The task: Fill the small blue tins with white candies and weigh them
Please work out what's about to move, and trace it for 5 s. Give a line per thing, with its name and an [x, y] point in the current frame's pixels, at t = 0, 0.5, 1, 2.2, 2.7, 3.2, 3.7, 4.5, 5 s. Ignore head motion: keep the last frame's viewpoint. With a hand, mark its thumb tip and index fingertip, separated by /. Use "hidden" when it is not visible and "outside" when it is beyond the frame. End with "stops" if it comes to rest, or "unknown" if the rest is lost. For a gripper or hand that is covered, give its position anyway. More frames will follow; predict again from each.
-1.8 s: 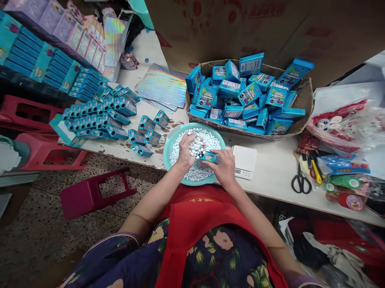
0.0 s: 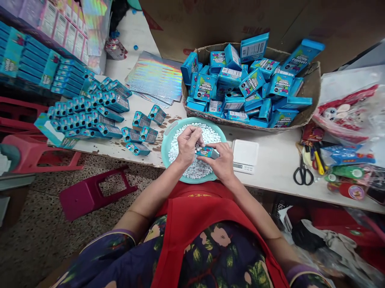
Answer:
small blue candy tin: [205, 151] [217, 154] [222, 153] [210, 153] [209, 152] [211, 151] [238, 154] [253, 150] [253, 150]
small blue candy tin: [238, 117] [238, 117] [238, 117] [238, 117] [238, 117] [238, 117] [238, 117] [238, 117] [245, 111]
left hand: [199, 126]/[199, 133] [197, 126]/[197, 130] [202, 144]/[199, 146] [204, 125]/[202, 131] [203, 125]/[200, 131] [205, 126]/[200, 130] [204, 138]/[202, 137] [249, 117]/[247, 113] [241, 119]/[243, 112]
right hand: [200, 153]/[207, 146] [211, 158]/[219, 148] [219, 158]/[227, 149] [205, 154]/[212, 147] [205, 154]/[211, 146] [207, 152]/[211, 145] [237, 157]/[245, 149] [282, 166]/[286, 164] [280, 166]/[281, 164]

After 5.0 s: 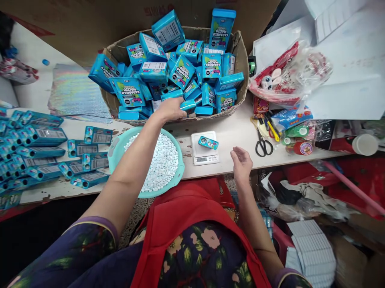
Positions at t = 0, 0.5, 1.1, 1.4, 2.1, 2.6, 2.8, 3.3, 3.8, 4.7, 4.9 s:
small blue candy tin: [208, 142] [207, 142] [210, 143] [195, 150] [190, 152] [209, 144] [207, 144] [207, 144] [205, 143] [111, 129] [110, 130]
small blue candy tin: [185, 106] [231, 151] [237, 150] [237, 150] [237, 150] [237, 150] [237, 150] [231, 149] stops
left hand: [183, 115]/[184, 108] [201, 147]/[202, 137] [185, 141]/[186, 139] [169, 132]/[180, 134] [168, 140]/[172, 140] [158, 150]/[160, 146] [160, 148]/[162, 145] [164, 143]/[167, 141] [177, 149]/[177, 138] [112, 125]/[101, 130] [139, 142]/[137, 137]
right hand: [232, 152]/[236, 148] [231, 153]/[242, 147] [210, 149]/[221, 140] [191, 154]/[194, 146] [184, 157]/[190, 148] [207, 147]/[215, 142] [213, 150]/[223, 140] [235, 151]/[240, 147] [204, 149]/[209, 140] [254, 145]/[250, 136] [247, 147]/[231, 146]

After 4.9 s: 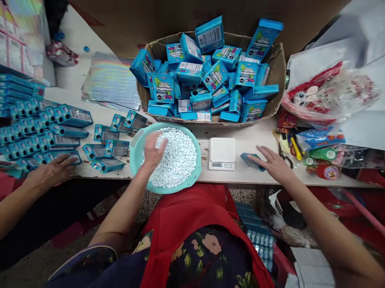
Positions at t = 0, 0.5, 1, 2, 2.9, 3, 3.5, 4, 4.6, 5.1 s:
small blue candy tin: [253, 162] [257, 165] [184, 166] [170, 168] [169, 169] [168, 166] [187, 167] [170, 166] stops
left hand: [164, 137]/[161, 131] [176, 151]/[174, 152] [155, 144]/[159, 147] [154, 143]/[157, 149] [150, 150]/[164, 160] [143, 149]/[160, 158] [184, 152]/[181, 153] [148, 145]/[153, 150] [148, 144]/[154, 155] [151, 142]/[157, 152]
right hand: [267, 160]/[251, 156] [257, 167]/[260, 161] [186, 171]/[192, 159] [169, 170]/[174, 160] [170, 170]/[174, 160] [172, 170]/[178, 160] [187, 171]/[195, 159] [171, 170]/[175, 160] [169, 171]/[174, 161] [171, 168]/[175, 160]

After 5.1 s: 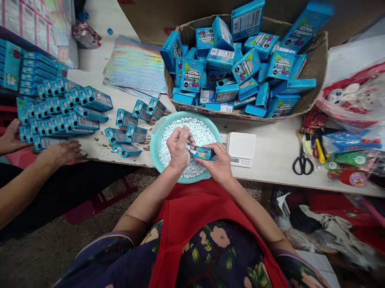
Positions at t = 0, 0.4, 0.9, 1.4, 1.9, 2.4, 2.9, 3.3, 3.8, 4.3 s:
small blue candy tin: [202, 153] [201, 153] [206, 151] [201, 148] [201, 146] [242, 148] [250, 144] stops
small blue candy tin: [255, 110] [255, 110] [255, 110] [255, 110] [255, 110] [255, 110] [255, 111] [256, 117] [226, 167] [264, 182]
left hand: [187, 126]/[188, 138] [184, 126]/[187, 138] [176, 120]/[179, 133] [182, 125]/[186, 137] [189, 129]/[193, 138] [195, 129]/[193, 129] [245, 114]/[249, 107] [241, 124]/[252, 110] [191, 136]/[185, 128] [200, 138]/[196, 140]
right hand: [198, 157]/[203, 148] [197, 158]/[203, 148] [204, 158]/[211, 146] [194, 153]/[201, 143] [196, 150]/[203, 141] [238, 152]/[247, 143] [254, 151]/[264, 144] [289, 150]/[270, 145] [230, 173]/[234, 161] [278, 179]/[275, 176]

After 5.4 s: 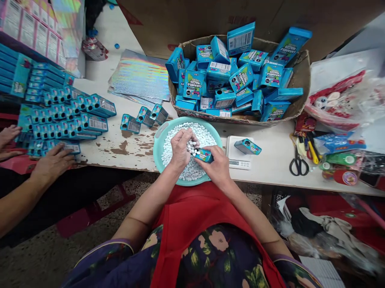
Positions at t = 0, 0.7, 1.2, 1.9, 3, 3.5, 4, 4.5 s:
small blue candy tin: [203, 155] [204, 154] [203, 151] [220, 158] [202, 153] [201, 155] [205, 158] [200, 154]
left hand: [191, 129]/[190, 138] [196, 128]/[194, 133] [187, 125]/[193, 128] [196, 141]/[193, 146] [189, 132]/[188, 133] [192, 132]/[192, 140] [182, 132]/[181, 139] [185, 132]/[188, 141]
right hand: [196, 157]/[201, 150] [196, 157]/[202, 149] [199, 157]/[205, 148] [214, 162]/[221, 153] [195, 159]/[200, 151] [196, 159]/[200, 152] [202, 163]/[207, 153] [198, 158]/[202, 150]

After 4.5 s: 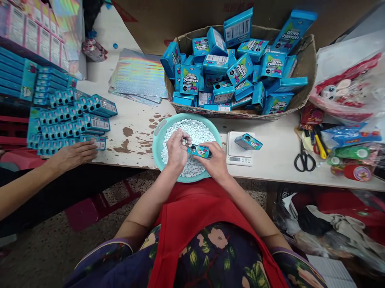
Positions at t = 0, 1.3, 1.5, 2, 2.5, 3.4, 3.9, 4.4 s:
small blue candy tin: [248, 142] [277, 164] [275, 159] stops
small blue candy tin: [199, 150] [247, 142] [247, 142] [249, 142] [208, 152] hidden hidden [253, 151]
left hand: [180, 128]/[183, 137] [195, 144]/[193, 143] [186, 133]/[187, 136] [188, 128]/[187, 137] [188, 127]/[192, 139] [147, 138]/[165, 140] unknown
right hand: [195, 155]/[199, 146] [275, 163]/[288, 164] [275, 158]/[286, 160] [247, 146]/[254, 141] [208, 158]/[211, 147] unknown

